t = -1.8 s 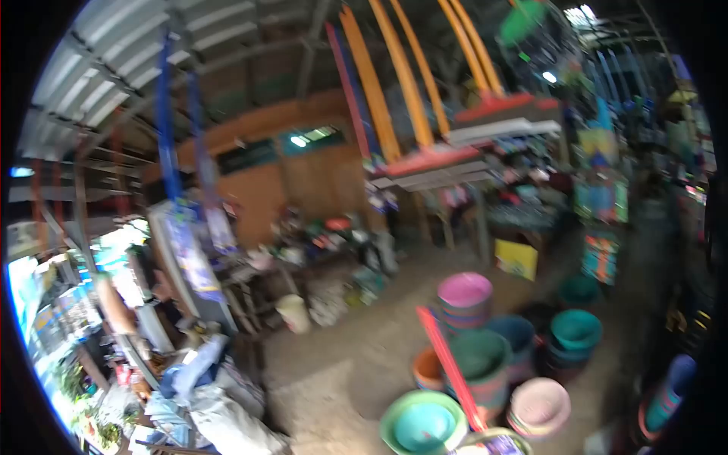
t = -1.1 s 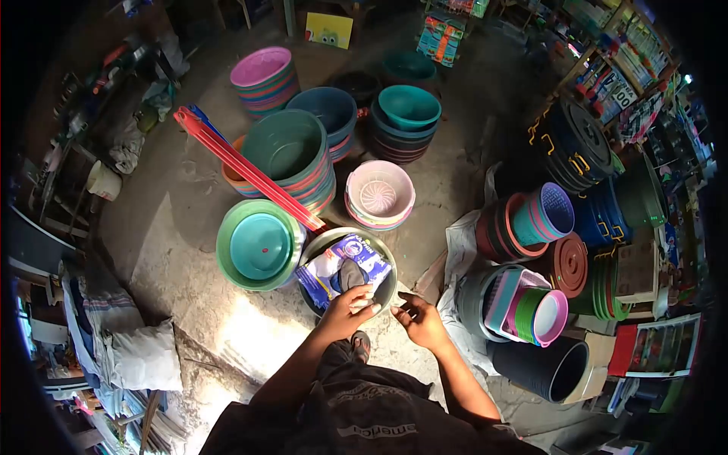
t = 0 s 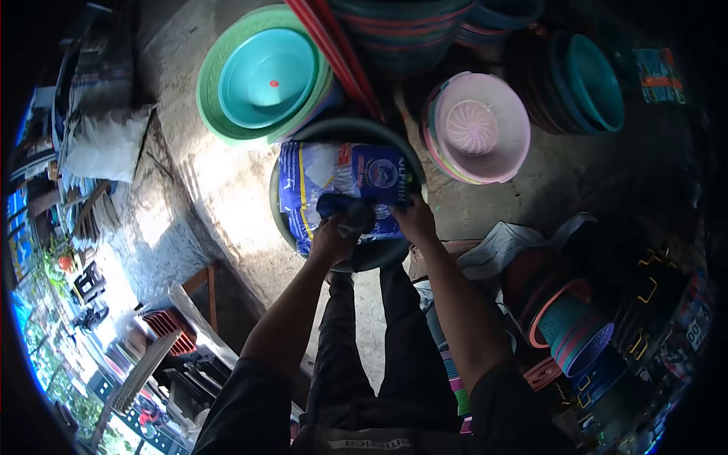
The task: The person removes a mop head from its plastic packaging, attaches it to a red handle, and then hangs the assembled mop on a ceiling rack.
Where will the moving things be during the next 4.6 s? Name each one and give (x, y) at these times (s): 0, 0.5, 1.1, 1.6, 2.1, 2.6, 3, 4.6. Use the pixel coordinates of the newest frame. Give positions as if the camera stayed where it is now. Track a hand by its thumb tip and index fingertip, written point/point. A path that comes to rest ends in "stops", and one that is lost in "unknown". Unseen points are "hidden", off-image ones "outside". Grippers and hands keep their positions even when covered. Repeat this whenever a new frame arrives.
mop head in blue Dolphin packaging: (341, 184) (329, 188) (198, 377) (270, 431) (205, 420) (191, 454) outside (182, 419)
dark grey cloth: (346, 213) (350, 227) (237, 443) (160, 425) (137, 449) hidden hidden hidden
left hand: (357, 235)/(342, 215) (352, 241)/(341, 230) (216, 427)/(203, 420) outside outside outside unknown
right hand: (393, 207)/(406, 195) (370, 210)/(378, 209) (277, 424)/(268, 420) (194, 453)/(124, 387) (127, 450)/(86, 428) unknown

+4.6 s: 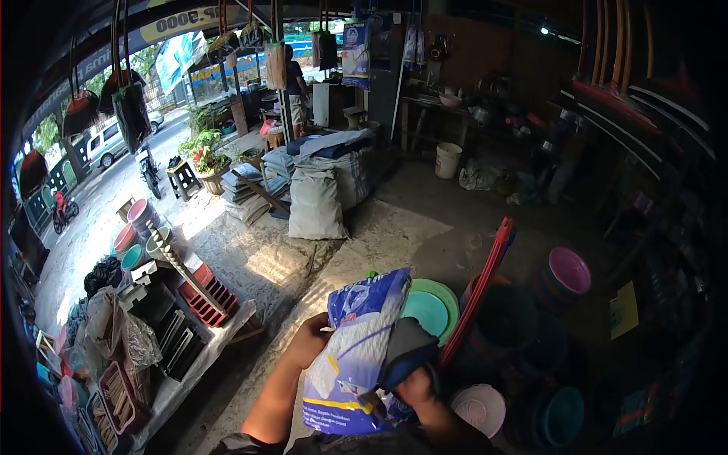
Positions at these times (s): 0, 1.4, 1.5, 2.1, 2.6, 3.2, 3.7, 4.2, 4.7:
mop head in blue Dolphin packaging: (355, 353) (348, 369) (336, 339) (332, 387) (327, 368) (324, 374) (349, 379) (349, 369) (341, 367)
dark grey cloth: (407, 350) (394, 326) (341, 377) (355, 329) (415, 317) (348, 386) (383, 349) (395, 350) (390, 362)
left hand: (342, 336)/(343, 318) (326, 359)/(357, 339) (314, 363)/(347, 340) (345, 383)/(348, 348) (329, 374)/(326, 347) (339, 386)/(341, 360) (348, 391)/(347, 360) (344, 389)/(347, 360) (338, 366)/(327, 349)
right hand: (400, 370)/(395, 347) (383, 347)/(382, 327) (349, 381)/(338, 351) (350, 349)/(352, 317) (408, 333)/(411, 312) (360, 386)/(352, 357) (383, 357)/(385, 340) (392, 357)/(399, 341) (383, 372)/(394, 353)

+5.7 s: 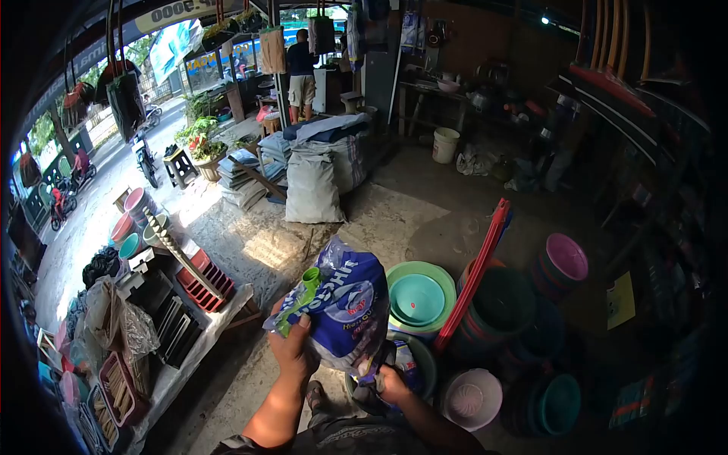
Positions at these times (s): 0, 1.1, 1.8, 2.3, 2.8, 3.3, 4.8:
mop head in blue Dolphin packaging: (339, 309) (372, 382) (375, 385) (403, 368) (391, 366) (328, 349) (318, 372)
dark grey cloth: (370, 389) (386, 368) stops
red mop handle: (475, 273) (475, 273) (461, 254) (556, 290) (575, 364) (521, 359) (339, 365)
left hand: (307, 319)/(296, 294) (362, 394)/(360, 380) (368, 396)/(364, 384) (388, 381)/(385, 367) (375, 371)/(377, 356) (332, 352)/(330, 342) (325, 374)/(322, 361)
right hand: (365, 374)/(360, 366) (416, 368)/(422, 366) (469, 302)/(472, 299) (531, 319)/(541, 313) (618, 356)/(619, 352) (627, 334)/(625, 332) (427, 324)/(442, 306)

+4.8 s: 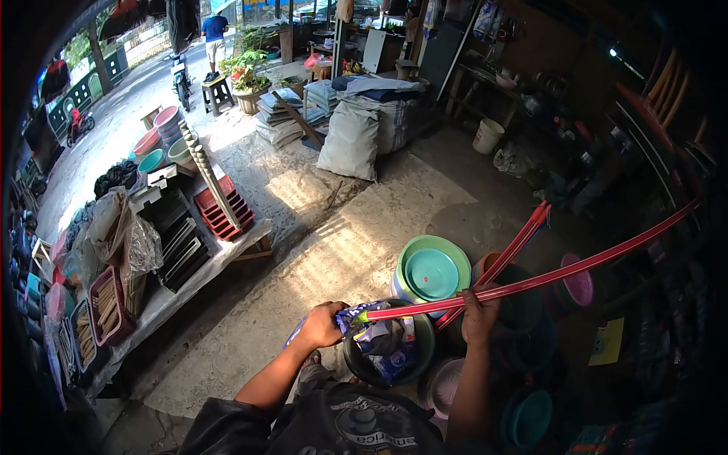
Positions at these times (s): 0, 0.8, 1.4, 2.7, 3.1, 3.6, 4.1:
mop head in blue Dolphin packaging: (341, 322) (328, 327) (333, 334) (373, 343) (388, 353) (395, 357) (390, 345)
red mop handle: (540, 279) (535, 257) (539, 250) (515, 183) (545, 199) (571, 212) (584, 197)
left hand: (349, 325)/(348, 311) (346, 330)/(341, 316) (345, 337)/(340, 324) (360, 343)/(358, 332) (372, 356)/(374, 341) (377, 356)/(381, 341) (375, 348)/(377, 333)
right hand: (466, 295)/(483, 281) (445, 290)/(457, 280) (438, 296)/(449, 286) (435, 268)/(444, 255) (467, 270)/(467, 286) (473, 306)/(466, 317) (444, 298)/(448, 308)

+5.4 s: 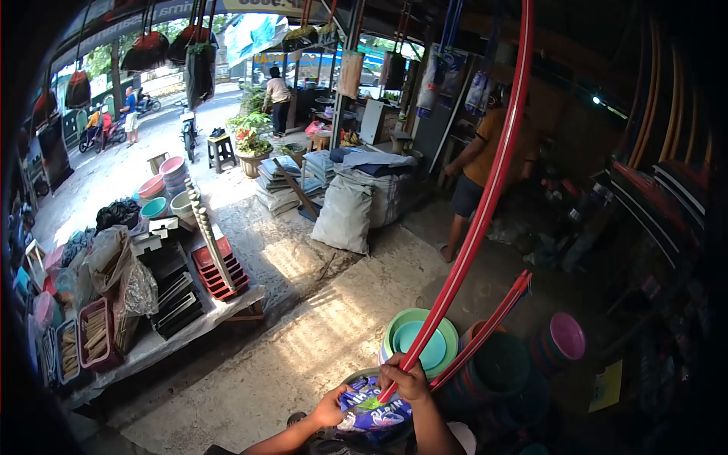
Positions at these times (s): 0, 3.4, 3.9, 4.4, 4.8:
mop head in blue Dolphin packaging: (373, 409) hidden hidden hidden (409, 102)
red mop handle: (491, 193) hidden hidden hidden (433, 15)

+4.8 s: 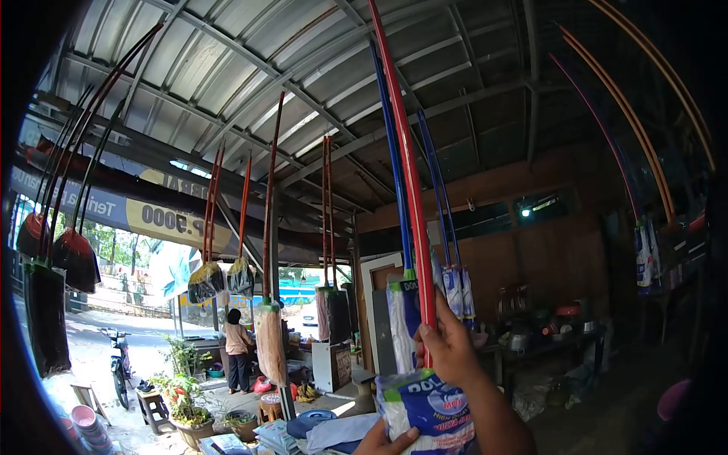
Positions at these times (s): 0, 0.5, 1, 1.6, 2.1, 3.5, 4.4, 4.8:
mop head in blue Dolphin packaging: (430, 419) (468, 330) (444, 309) (434, 292) (435, 292) (436, 297) (458, 324) (460, 328)
red mop handle: (412, 176) (433, 151) (422, 148) (416, 136) (417, 135) (418, 147) (432, 167) (436, 182)
left hand: (413, 431)/(413, 415) (464, 335)/(435, 292) (453, 307)/(440, 261) (449, 287)/(434, 243) (449, 288)/(435, 243) (447, 296)/(433, 252) (457, 335)/(454, 294) (457, 343)/(454, 297)
right hand: (422, 328)/(431, 289) (447, 232)/(450, 217) (429, 208)/(431, 201) (420, 192)/(418, 186) (419, 191)/(418, 184) (419, 197)/(418, 192) (439, 238)/(442, 222) (444, 257)/(455, 228)

